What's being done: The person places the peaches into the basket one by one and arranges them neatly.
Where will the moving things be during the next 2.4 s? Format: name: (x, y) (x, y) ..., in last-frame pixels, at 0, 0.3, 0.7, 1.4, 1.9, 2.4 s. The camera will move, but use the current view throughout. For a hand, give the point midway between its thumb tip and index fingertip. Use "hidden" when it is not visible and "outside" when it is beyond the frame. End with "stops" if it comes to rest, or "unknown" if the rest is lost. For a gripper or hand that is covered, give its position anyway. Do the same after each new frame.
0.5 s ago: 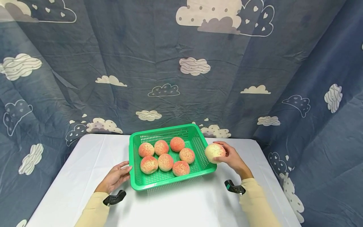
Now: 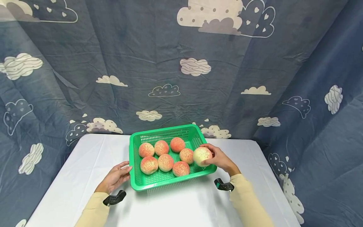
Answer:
pink and yellow peach: (202, 156) (198, 160) (196, 162) (195, 164) stops
right hand: (205, 154) (201, 158) (199, 163) (197, 163) stops

